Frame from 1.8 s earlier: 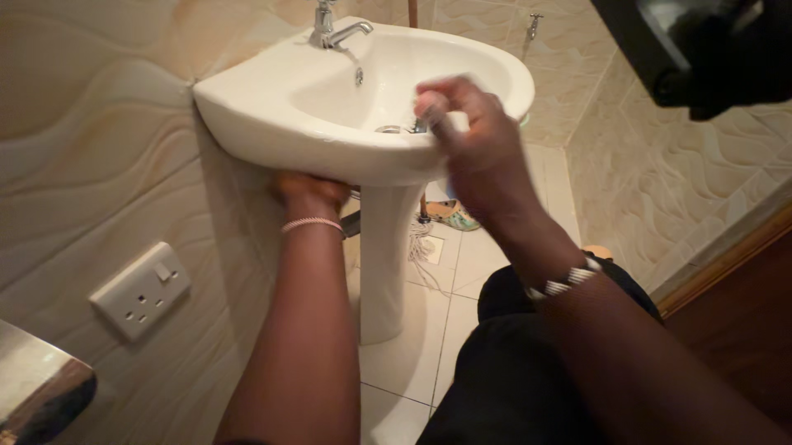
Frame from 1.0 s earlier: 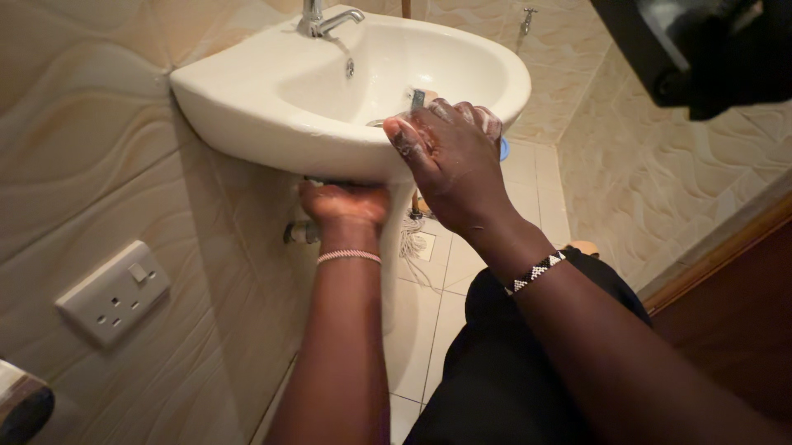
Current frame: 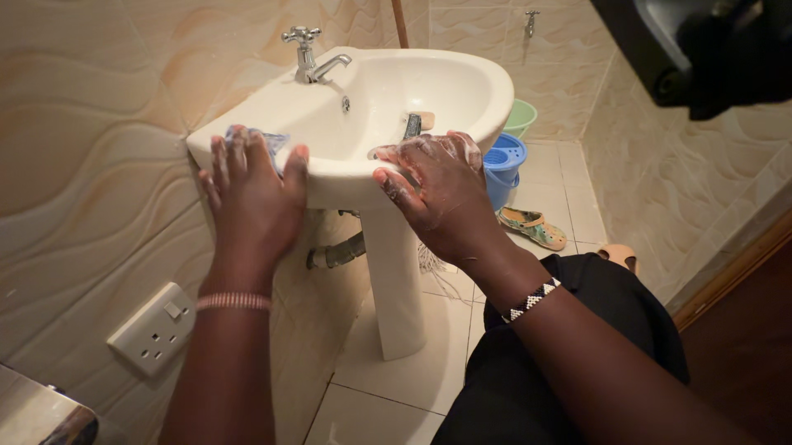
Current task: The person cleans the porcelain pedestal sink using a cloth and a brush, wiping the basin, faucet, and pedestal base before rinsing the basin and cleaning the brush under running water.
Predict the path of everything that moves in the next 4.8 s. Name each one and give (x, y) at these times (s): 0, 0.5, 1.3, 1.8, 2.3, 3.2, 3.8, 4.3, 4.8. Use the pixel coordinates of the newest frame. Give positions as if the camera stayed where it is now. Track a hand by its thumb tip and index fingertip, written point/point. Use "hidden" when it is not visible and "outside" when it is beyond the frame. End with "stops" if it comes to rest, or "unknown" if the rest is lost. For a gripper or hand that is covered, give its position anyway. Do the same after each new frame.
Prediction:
blue cloth: (262, 143) (270, 98) (286, 82) (274, 116) (288, 115) (313, 113) (300, 129) (328, 104) (260, 151)
left hand: (298, 150)/(247, 132) (316, 136)/(270, 108) (322, 131)/(300, 107) (326, 138)/(282, 139) (342, 121)/(301, 92) (336, 137)/(302, 103) (312, 157)/(295, 123) (316, 128)/(321, 100) (256, 154)/(246, 167)
right hand: (381, 175)/(382, 157) (379, 178)/(382, 157) (380, 170)/(386, 162) (374, 174)/(392, 174) (373, 174)/(393, 169) (372, 174)/(390, 165) stops

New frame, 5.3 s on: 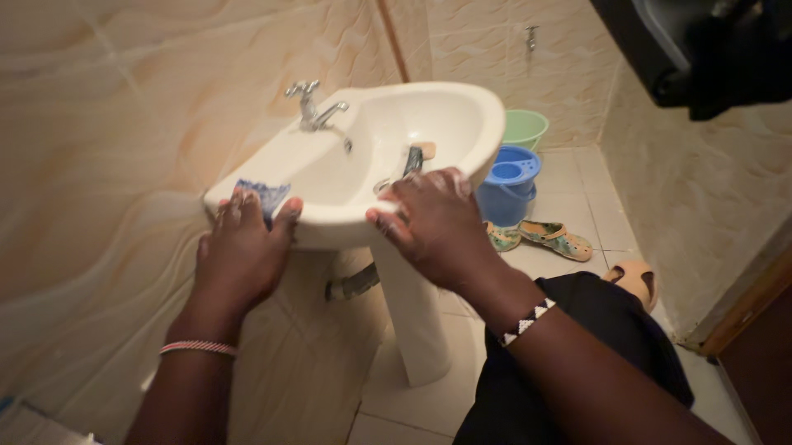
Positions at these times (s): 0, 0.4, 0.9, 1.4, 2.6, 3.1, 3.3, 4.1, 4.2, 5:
blue cloth: (262, 195) (242, 197) (226, 202) hidden hidden (264, 199) (270, 227) (296, 213) (300, 212) (294, 220)
left hand: (290, 200)/(245, 188) (279, 191)/(219, 198) (276, 196)/(209, 213) (266, 187)/(214, 186) (329, 169)/(307, 160) (352, 210)/(312, 202) (360, 200)/(347, 211) (277, 174)/(293, 195) (280, 175)/(295, 201) (265, 198)/(276, 198)
right hand: (372, 215)/(387, 197) (367, 216)/(383, 200) (368, 215)/(386, 201) (360, 214)/(380, 199) (363, 221)/(382, 203) (369, 212)/(382, 197) (377, 203)/(381, 193) (296, 212)/(319, 215) (305, 209)/(331, 218) (290, 208)/(325, 222)

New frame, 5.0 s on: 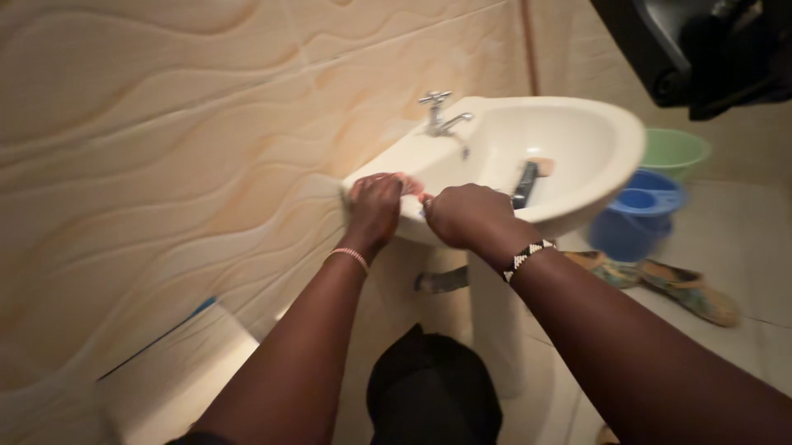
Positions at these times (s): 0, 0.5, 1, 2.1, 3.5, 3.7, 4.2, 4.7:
blue cloth: (424, 210) (416, 209) (450, 188) (443, 192) (449, 190) (507, 195) hidden hidden
left hand: (402, 187)/(409, 188) (397, 164)/(409, 186) (429, 170)/(440, 161) (409, 169)/(422, 159) (403, 169)/(417, 161) (394, 166)/(414, 160) (404, 171)/(423, 169) (410, 170)/(427, 170)
right hand: (425, 199)/(448, 218) (420, 199)/(445, 219) (436, 182)/(462, 207) (417, 174)/(434, 197) (420, 165)/(446, 191) (464, 169)/(492, 200) (449, 180)/(484, 208) (448, 176)/(475, 202)

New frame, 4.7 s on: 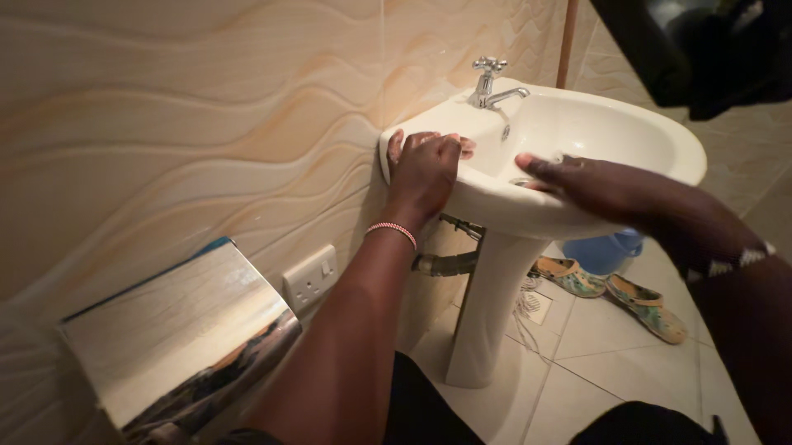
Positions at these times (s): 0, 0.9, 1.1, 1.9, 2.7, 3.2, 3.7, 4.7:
blue cloth: hidden (472, 159) (479, 165) (503, 189) hidden hidden hidden (646, 195)
left hand: (451, 144)/(465, 149) (459, 159)/(460, 138) (451, 148)/(437, 112) (462, 165)/(469, 163) (462, 161)/(457, 154) (461, 169)/(460, 157) (460, 169)/(456, 155) (501, 172)/(487, 171)
right hand: (503, 159)/(516, 194) (487, 133)/(461, 166) (480, 142)/(465, 168) (506, 164)/(515, 181) (482, 168)/(505, 192) (549, 183)/(575, 202) (620, 192)/(607, 205) (667, 181)/(703, 173)

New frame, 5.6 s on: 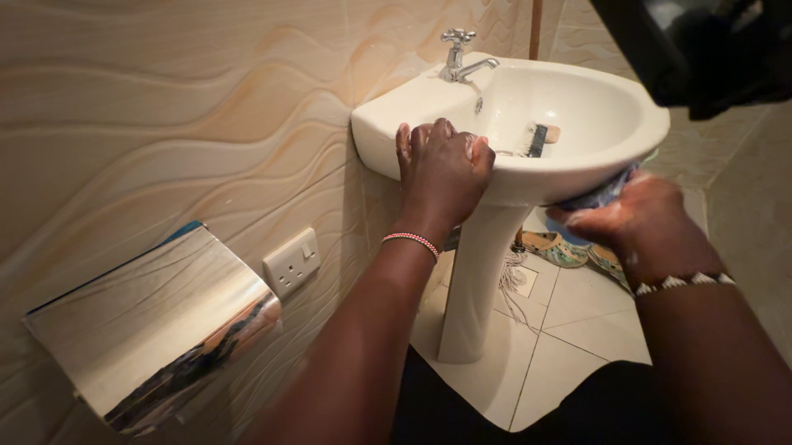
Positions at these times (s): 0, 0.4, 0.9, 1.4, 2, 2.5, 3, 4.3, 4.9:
blue cloth: (599, 193) (532, 210) (578, 190) (492, 207) (490, 212) (552, 205) (512, 209) (448, 209) hidden
left hand: (484, 144)/(472, 151) (483, 143)/(475, 137) (481, 143)/(473, 134) (477, 142)/(470, 135) (486, 141)/(475, 129) (476, 142)/(466, 129) (434, 179)/(410, 151) (410, 172)/(441, 155) (394, 164)/(414, 147)
right hand: (629, 169)/(577, 151) (589, 173)/(538, 141) (624, 171)/(552, 166) (546, 165)/(498, 151) (527, 181)/(479, 163) (593, 175)/(559, 143) (547, 186)/(509, 172) (556, 139)/(551, 165) (564, 143)/(558, 170)

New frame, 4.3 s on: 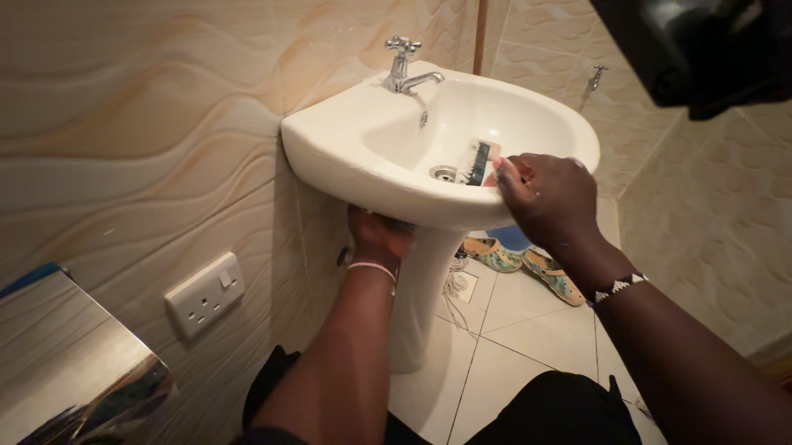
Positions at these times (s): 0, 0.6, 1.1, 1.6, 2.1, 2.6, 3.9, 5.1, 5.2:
blue cloth: (394, 225) hidden hidden hidden hidden (324, 176) (392, 158) (452, 171) (477, 162)
left hand: (353, 184)/(386, 167) (335, 175)/(357, 157) (330, 176)/(349, 157) (331, 185)/(347, 162) (309, 189)/(335, 159) (376, 150)/(350, 145) (347, 102)/(355, 90) (398, 141)/(399, 167) (399, 145)/(393, 168)
right hand: (503, 161)/(497, 185) (510, 165)/(503, 191) (511, 167)/(502, 193) (511, 168)/(503, 193) (513, 169)/(503, 194) (518, 167)/(506, 191) (394, 145)/(413, 179) (438, 152)/(452, 179) (453, 153)/(470, 184)

